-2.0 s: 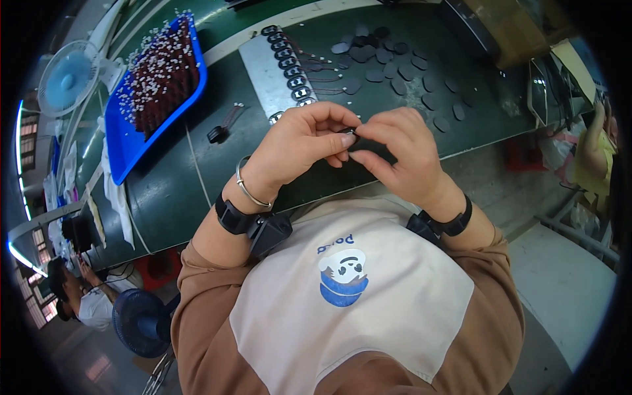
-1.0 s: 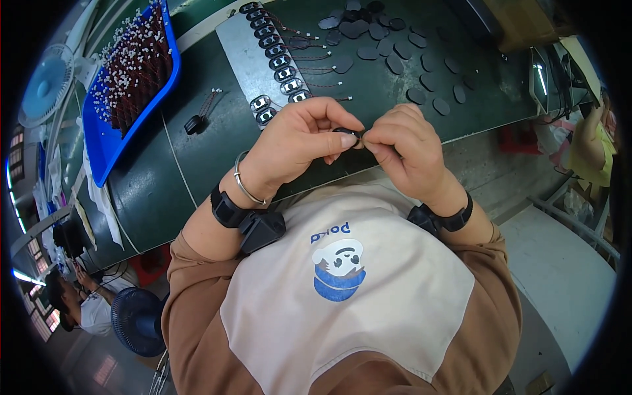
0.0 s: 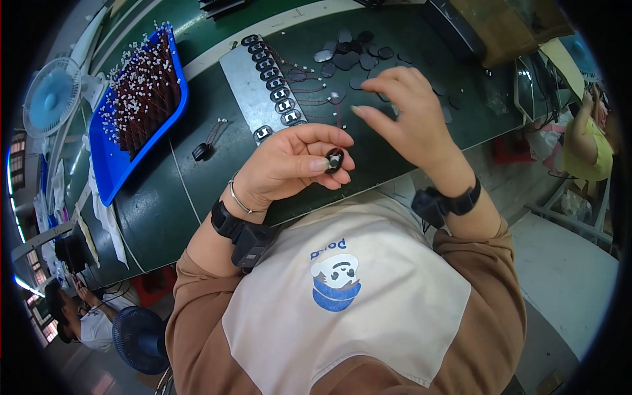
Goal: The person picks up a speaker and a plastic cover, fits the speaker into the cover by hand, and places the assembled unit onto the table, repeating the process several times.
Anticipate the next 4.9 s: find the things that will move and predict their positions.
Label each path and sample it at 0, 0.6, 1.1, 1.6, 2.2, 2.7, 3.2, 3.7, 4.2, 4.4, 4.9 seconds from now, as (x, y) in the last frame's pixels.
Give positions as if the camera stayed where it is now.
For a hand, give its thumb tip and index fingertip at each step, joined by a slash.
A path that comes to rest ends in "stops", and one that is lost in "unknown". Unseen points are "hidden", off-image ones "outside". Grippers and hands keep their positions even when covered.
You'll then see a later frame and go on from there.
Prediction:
small black oval speaker with wire: (334, 160) (320, 128) (332, 154) (331, 139) (342, 140) (342, 141) (343, 147) (348, 158) (331, 177) (239, 166) (196, 151)
black oval plastic cover: (357, 83) (352, 98) (346, 140) (347, 141) (342, 140) (342, 141) (343, 145) (349, 157) (329, 177) (240, 167) (197, 150)
left hand: (324, 159)/(342, 145) (307, 130)/(328, 112) (321, 156)/(340, 140) (315, 138)/(333, 124) (327, 136)/(345, 130) (332, 135)/(345, 130) (338, 153)/(342, 143) (342, 166)/(341, 156) (326, 187)/(325, 175) (242, 178)/(240, 172) (200, 148)/(195, 139)
right hand: (362, 121)/(363, 94) (359, 110)/(360, 90) (356, 154)/(354, 126) (353, 160)/(353, 124) (350, 154)/(348, 124) (349, 157)/(347, 128) (354, 157)/(353, 134) (351, 165)/(362, 154) (336, 182)/(341, 171) (348, 166)/(348, 153) (362, 157)/(361, 150)

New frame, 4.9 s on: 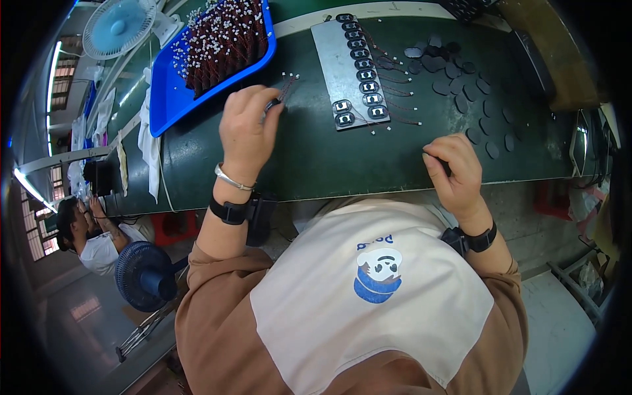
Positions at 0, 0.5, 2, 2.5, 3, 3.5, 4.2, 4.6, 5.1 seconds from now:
small black oval speaker with wire: (342, 106) (329, 108) (402, 167) (405, 173) (383, 187) (389, 187) (393, 159) (392, 158) (405, 157)
black oval plastic cover: hidden hidden hidden hidden hidden hidden hidden (427, 167) (414, 145)
left hand: (274, 103)/(273, 93) (325, 116)/(339, 103) (399, 164)/(407, 157) (400, 171)/(406, 158) (374, 185)/(390, 175) (377, 186)/(397, 172) (382, 156)/(399, 138) (381, 159)/(400, 146) (394, 164)/(408, 150)
right hand: (429, 156)/(431, 149) (432, 155)/(434, 149) (417, 178)/(419, 171) (407, 183)/(414, 168) (458, 174)/(459, 154) (468, 159)/(463, 147) (414, 192)/(420, 172) (425, 173)/(430, 163) (424, 158)/(431, 134)

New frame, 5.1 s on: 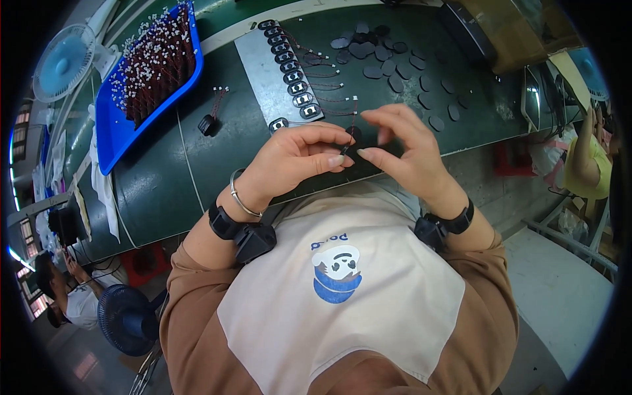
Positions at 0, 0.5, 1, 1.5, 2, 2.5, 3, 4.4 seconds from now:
small black oval speaker with wire: (346, 148) (337, 128) (346, 130) (349, 129) (350, 129) (348, 124) (350, 132) (252, 135)
black oval plastic cover: (354, 134) (370, 131) (351, 130) (352, 129) (352, 128) (348, 121) (350, 130) (254, 134)
left hand: (336, 158)/(349, 140) (330, 131)/(347, 117) (332, 122)/(349, 114) (337, 122)/(350, 116) (337, 123)/(350, 115) (344, 132)/(348, 114) (338, 140)/(335, 123) (251, 148)/(246, 138)
right hand: (366, 145)/(370, 119) (369, 152)/(367, 120) (356, 147)/(351, 113) (356, 149)/(352, 114) (354, 144)/(352, 115) (356, 133)/(352, 108) (354, 137)/(356, 123) (366, 142)/(365, 129)

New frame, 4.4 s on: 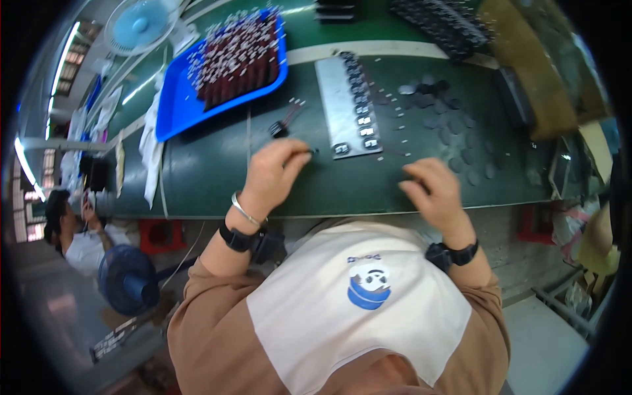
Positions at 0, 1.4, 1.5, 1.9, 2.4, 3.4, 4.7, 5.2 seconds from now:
small black oval speaker with wire: (342, 149) (365, 177) (377, 186) (381, 193) (380, 198) (383, 195) (387, 177) (387, 179)
black oval plastic cover: (431, 121) (431, 121) (431, 121) (431, 121) (431, 121) (431, 121) (431, 121) (429, 135)
left hand: (309, 162)/(307, 152) (367, 182)/(369, 170) (376, 191)/(381, 179) (380, 198)/(387, 188) (380, 201)/(385, 192) (382, 196)/(389, 185) (376, 178)/(392, 170) (376, 179)/(391, 171)
right hand: (408, 182)/(410, 170) (396, 189)/(402, 176) (389, 202)/(392, 190) (396, 202)/(398, 195) (396, 204)/(398, 198) (399, 207)/(398, 196) (422, 124)/(439, 122) (431, 156)/(433, 137)

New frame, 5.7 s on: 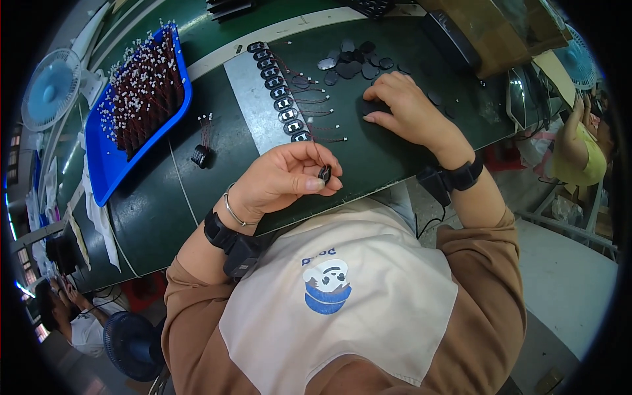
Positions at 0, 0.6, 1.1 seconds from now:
small black oval speaker with wire: (325, 175) (325, 148) (327, 148)
black oval plastic cover: (367, 107) (335, 147) (328, 148)
left hand: (318, 178)/(335, 160) (310, 146)/(327, 135) (310, 145)/(325, 136)
right hand: (376, 118)/(369, 95) (339, 166)/(338, 136) (333, 160)/(334, 136)

